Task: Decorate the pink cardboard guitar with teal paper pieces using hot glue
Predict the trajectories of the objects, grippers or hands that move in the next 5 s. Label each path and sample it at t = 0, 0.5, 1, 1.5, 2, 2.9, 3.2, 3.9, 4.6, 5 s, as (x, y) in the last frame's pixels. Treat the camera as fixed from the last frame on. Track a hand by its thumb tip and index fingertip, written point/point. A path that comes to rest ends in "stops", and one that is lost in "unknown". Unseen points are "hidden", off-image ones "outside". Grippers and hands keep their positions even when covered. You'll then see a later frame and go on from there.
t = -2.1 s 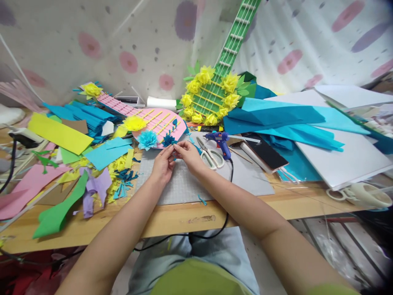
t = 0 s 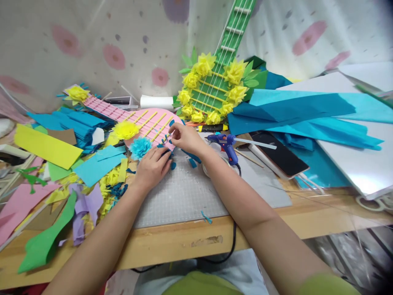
left hand: (170, 162)/(174, 154) (169, 162)/(173, 158) (168, 161)/(172, 158) (168, 160)/(170, 157) (168, 160)/(171, 158) (168, 160)/(172, 158) (160, 158)/(160, 145) (175, 167)/(172, 166) (174, 164)/(170, 162) (174, 164)/(170, 163)
right hand: (174, 140)/(169, 135) (172, 141)/(162, 139) (173, 142)/(165, 139) (172, 143)/(168, 139) (168, 140)/(169, 136) (173, 139)/(172, 135) (182, 137)/(180, 133) (213, 166)/(210, 167) (216, 148)/(221, 144) (211, 151)/(209, 147)

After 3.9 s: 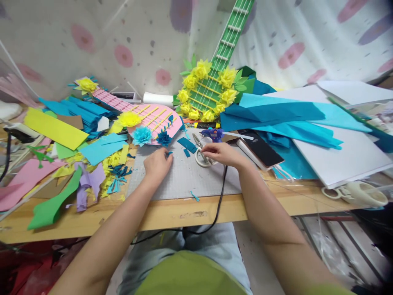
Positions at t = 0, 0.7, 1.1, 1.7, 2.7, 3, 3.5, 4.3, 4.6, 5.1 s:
blue hot glue gun: (214, 135) (215, 135) (210, 134) (194, 147) (198, 144) (220, 128) (212, 134) stops
small teal paper leaf: (170, 153) (169, 149) (169, 150) (169, 151) (172, 150) (169, 146) (166, 147) (161, 145) (160, 144) (182, 125)
left hand: (171, 154)/(168, 154) (170, 151)/(167, 150) (170, 150)/(166, 150) (170, 151)/(168, 152) (172, 151)/(170, 152) (170, 147)/(166, 146) (167, 145)/(163, 146) (162, 143)/(159, 143) (161, 143)/(159, 142) (162, 136)/(163, 130)
right hand: (204, 154)/(201, 156) (208, 141)/(213, 139) (202, 141)/(202, 139) (189, 155)/(187, 149) (192, 150)/(192, 144) (212, 131)/(213, 134) (207, 139)/(216, 138) (160, 144)/(165, 142) (158, 141)/(163, 143) (184, 128)/(184, 126)

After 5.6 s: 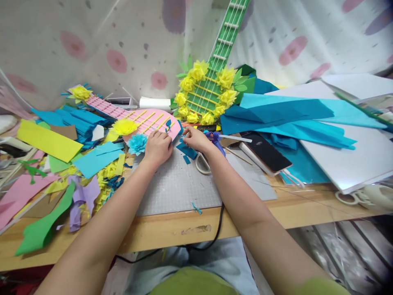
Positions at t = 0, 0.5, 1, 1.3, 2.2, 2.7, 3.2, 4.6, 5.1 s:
small teal paper leaf: (182, 137) (169, 143) (167, 141) (165, 140) (163, 140) (163, 140) (162, 139) hidden hidden
left hand: (170, 143)/(172, 144) (161, 147)/(164, 146) (161, 147)/(164, 147) (160, 147)/(164, 148) (160, 147)/(163, 148) (160, 147)/(163, 148) (160, 147)/(163, 148) (108, 133)/(108, 128) (147, 149)/(145, 143)
right hand: (185, 139)/(183, 135) (172, 143)/(169, 141) (171, 141)/(167, 142) (169, 142)/(166, 143) (166, 142)/(164, 144) (165, 135)/(162, 138) (166, 136)/(165, 136) (194, 152)/(193, 155) (202, 160)/(206, 152)

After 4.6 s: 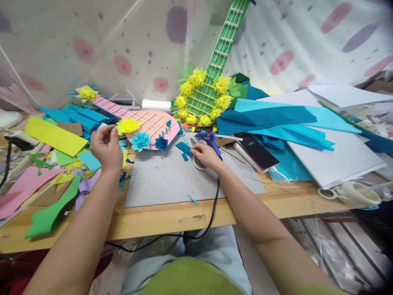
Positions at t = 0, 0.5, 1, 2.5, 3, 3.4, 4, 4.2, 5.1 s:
left hand: (115, 129)/(114, 126) (149, 145)/(147, 140) (160, 143)/(160, 138) (140, 128)/(136, 131) (165, 145)/(166, 145) (154, 120)/(151, 125) (129, 137)/(123, 139) (141, 146)/(135, 142) (139, 129)/(135, 131)
right hand: (191, 151)/(190, 153) (199, 158)/(203, 151) (197, 158)/(204, 150) (195, 160)/(203, 158) stops

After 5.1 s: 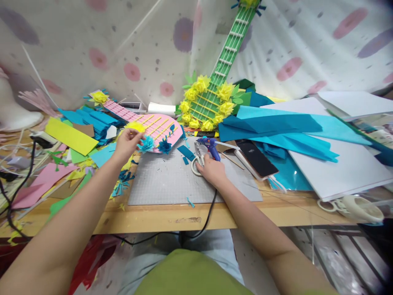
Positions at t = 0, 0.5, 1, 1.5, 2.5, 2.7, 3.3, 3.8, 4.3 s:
left hand: (145, 134)/(140, 135) (151, 141)/(150, 142) (174, 151)/(178, 149) (179, 165)/(178, 161) (175, 168)/(176, 155) (171, 166)/(174, 153) (166, 156)/(174, 154) (166, 157)/(172, 155) (174, 161)/(172, 157)
right hand: (196, 162)/(204, 160) (197, 162)/(204, 160) (197, 163)/(204, 160) (197, 162)/(203, 160) (180, 164)/(181, 161) (173, 162)/(176, 163) (179, 155)/(179, 155) (189, 150)/(190, 155) (179, 161)/(175, 161)

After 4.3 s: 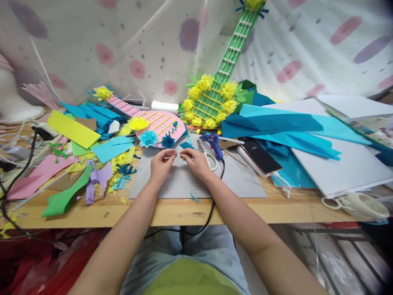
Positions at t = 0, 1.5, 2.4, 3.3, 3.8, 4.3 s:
left hand: (178, 154)/(175, 150) (179, 153)/(177, 156) (174, 150)/(173, 154) (132, 149)/(127, 151) (114, 139)/(111, 148) unknown
right hand: (182, 155)/(178, 155) (179, 155)/(180, 159) (185, 148)/(186, 150) (133, 137)/(126, 146) (148, 152)/(147, 151) (209, 163)/(211, 164)

